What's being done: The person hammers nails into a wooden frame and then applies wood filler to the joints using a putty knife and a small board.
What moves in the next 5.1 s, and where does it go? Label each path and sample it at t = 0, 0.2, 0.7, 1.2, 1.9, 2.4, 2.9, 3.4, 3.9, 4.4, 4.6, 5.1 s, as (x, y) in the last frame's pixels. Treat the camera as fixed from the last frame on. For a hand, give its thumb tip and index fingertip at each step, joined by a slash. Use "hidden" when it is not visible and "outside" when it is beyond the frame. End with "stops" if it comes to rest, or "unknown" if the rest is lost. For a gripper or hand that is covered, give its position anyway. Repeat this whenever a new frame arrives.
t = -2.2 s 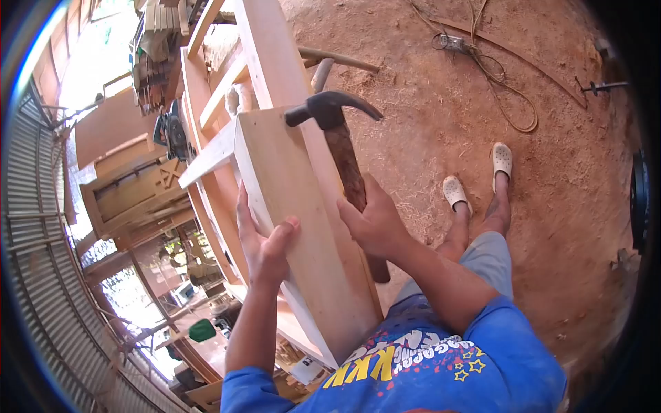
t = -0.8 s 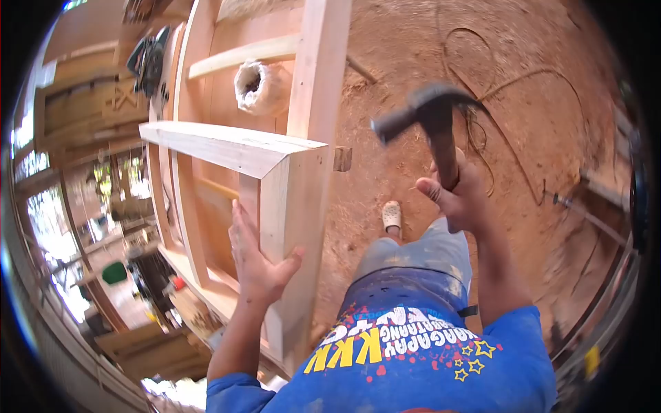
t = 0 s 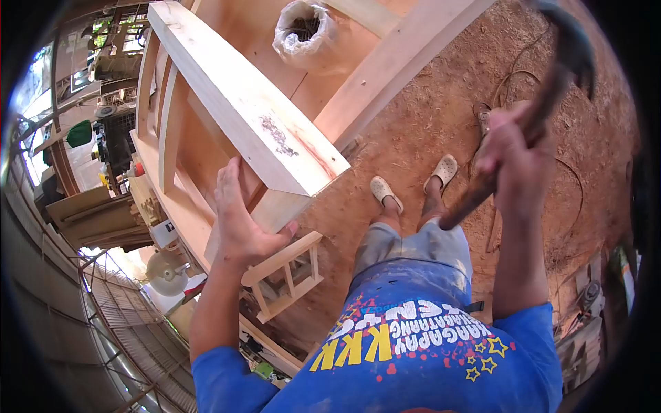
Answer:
claw hammer with wooden handle: (537, 116) (404, 166) (427, 143) (450, 195) outside outside outside (533, 187) (508, 207) (482, 185) (487, 180) (502, 205)
small metal nail: hidden hidden hidden hidden hidden hidden hidden (312, 33) (315, 164) (316, 176) hidden hidden
left hand: (291, 221)/(236, 158) (291, 224)/(238, 160) (288, 225)/(237, 161) (289, 230)/(257, 186) (232, 27)/(243, 22) (295, 19)/(296, 23) (293, 33)/(305, 30) (293, 33)/(303, 23) (315, 152)/(317, 149) (326, 160)/(314, 163) (266, 120)/(278, 115) (290, 251)/(226, 178)
right hand: (483, 124)/(490, 134) (415, 198)/(421, 182) (422, 183)/(430, 166) (438, 225)/(454, 218) (433, 17)/(452, 19) outside outside (506, 216)/(515, 217) (494, 234)/(505, 223) (479, 225)/(473, 204) (486, 217)/(490, 204) (485, 217)/(475, 220)

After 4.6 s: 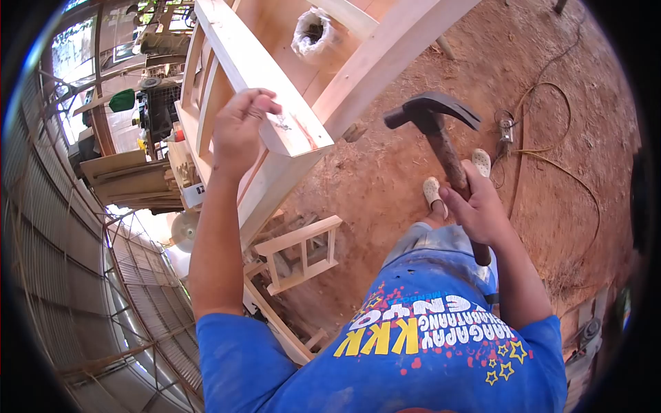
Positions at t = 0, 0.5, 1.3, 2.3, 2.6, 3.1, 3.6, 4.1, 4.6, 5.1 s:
claw hammer with wooden handle: (448, 160) (441, 173) (350, 296) (323, 197) (318, 190) (385, 187) (441, 137) (402, 135) (417, 66) (405, 72)
left hand: (268, 99)/(279, 97) (285, 200)/(246, 139) (278, 186)/(250, 139) (276, 180)/(247, 133) (276, 181)/(248, 135) (274, 177)/(247, 130) (245, 103)/(248, 90) (298, 111)/(298, 114) (298, 115)/(298, 118) (297, 116)/(297, 120)
right hand: (444, 192)/(452, 183) (422, 180)/(423, 187) (360, 305)/(346, 285) (304, 199)/(308, 198) (310, 197)/(310, 197) (366, 193)/(374, 194) (418, 164)/(425, 158) (390, 163)/(399, 152) (387, 108)/(398, 100) (378, 120)/(383, 95)

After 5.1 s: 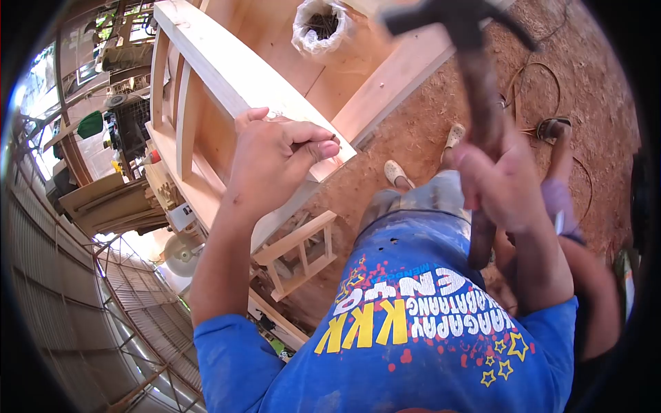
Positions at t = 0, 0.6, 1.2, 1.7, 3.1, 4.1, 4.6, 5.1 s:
claw hammer with wooden handle: (482, 98) (439, 139) (545, 133) (397, 172) (488, 149) (400, 225) (431, 13) outside
small metal nail: (335, 139) (320, 167) (320, 167) (320, 167) (320, 167) hidden hidden hidden
left hand: (329, 144)/(325, 146) (320, 195)/(257, 141) (313, 199)/(255, 149) (319, 204)/(257, 155) (308, 208)/(256, 162) (307, 220)/(286, 196) (250, 42)/(260, 30) (325, 17)/(327, 19)
right hand: (452, 158)/(449, 122) (452, 166)/(446, 144) (501, 129)/(493, 126) (419, 212)/(427, 188) (442, 175)/(448, 178) (389, 254)/(400, 248) (431, 44)/(444, 40) outside

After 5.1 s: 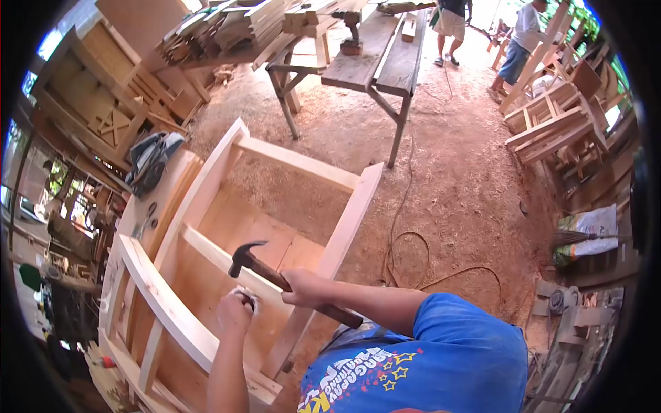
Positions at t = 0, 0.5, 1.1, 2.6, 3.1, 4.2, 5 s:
claw hammer with wooden handle: (281, 283) (279, 279) (284, 276) outside outside outside outside
left hand: (247, 304)/(247, 304) (238, 298)/(234, 298) (211, 381)/(203, 366) outside outside outside outside
right hand: (285, 294)/(287, 287) (286, 294)/(286, 285) (287, 287)/(288, 285) outside outside outside outside

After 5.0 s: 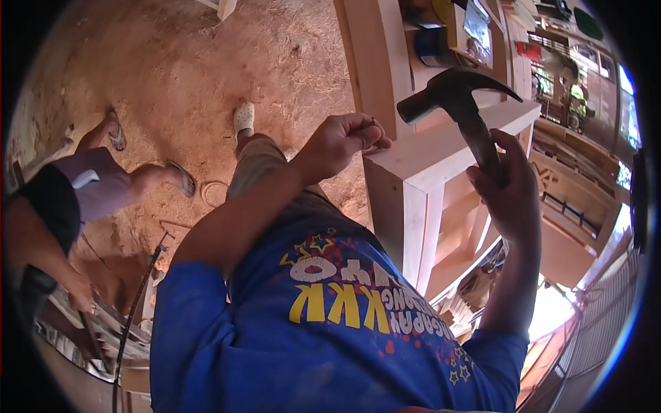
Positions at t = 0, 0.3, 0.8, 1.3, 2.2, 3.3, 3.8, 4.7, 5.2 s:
claw hammer with wooden handle: (477, 139) (464, 106) (444, 94) (428, 61) (510, 26) (439, 33) (517, 39) (450, 73) (423, 145)
small metal nail: (375, 125) (375, 126) (377, 130) (380, 135) (381, 168) stops
left hand: (377, 130)/(382, 139) (377, 129)/(382, 136) (377, 136)/(382, 139) (378, 140)/(383, 142) (379, 212)/(388, 183) (378, 221)/(387, 180) (379, 220)/(386, 192) (379, 218)/(392, 197) (380, 217)/(390, 196)
right hand: (472, 174)/(484, 137) (465, 141)/(472, 101) (454, 122)/(450, 79) (463, 77)/(432, 46) (479, 20)/(478, 8) (472, 65)/(452, 37) (489, 43)/(485, 31) (455, 114)/(438, 74) (459, 160)/(427, 124)

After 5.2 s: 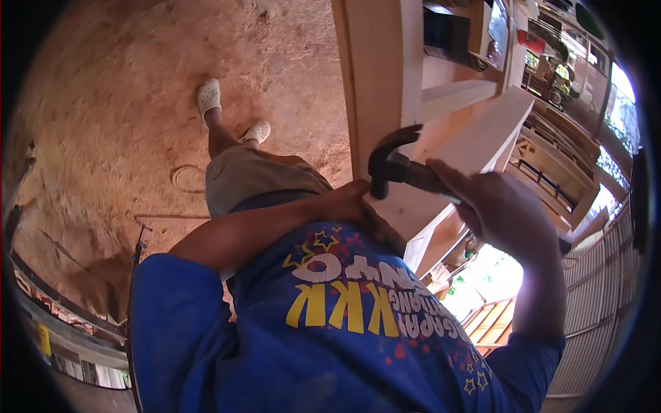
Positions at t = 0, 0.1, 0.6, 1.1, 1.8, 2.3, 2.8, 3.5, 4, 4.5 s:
claw hammer with wooden handle: (434, 181) (434, 144) (467, 106) (488, 192) (451, 246) (403, 318) (292, 261) (325, 209) (324, 209) (273, 285)
left hand: (376, 234)/(384, 206) (377, 240)/(386, 211) (377, 241)/(388, 202) (376, 242)/(380, 206) (407, 252)/(429, 235) (470, 233)/(496, 177) (457, 200)/(471, 168) (458, 200)/(454, 188) (457, 204)/(465, 185) (460, 206)/(475, 167)
right hand: (469, 201)/(442, 159) (471, 183)/(454, 124) (481, 164)/(477, 91) (476, 227)/(492, 195) (437, 262)/(441, 255) (394, 322)/(395, 318) (299, 239)/(283, 241) (344, 189)/(330, 189) (349, 192)/(335, 190) (271, 281)/(267, 281)

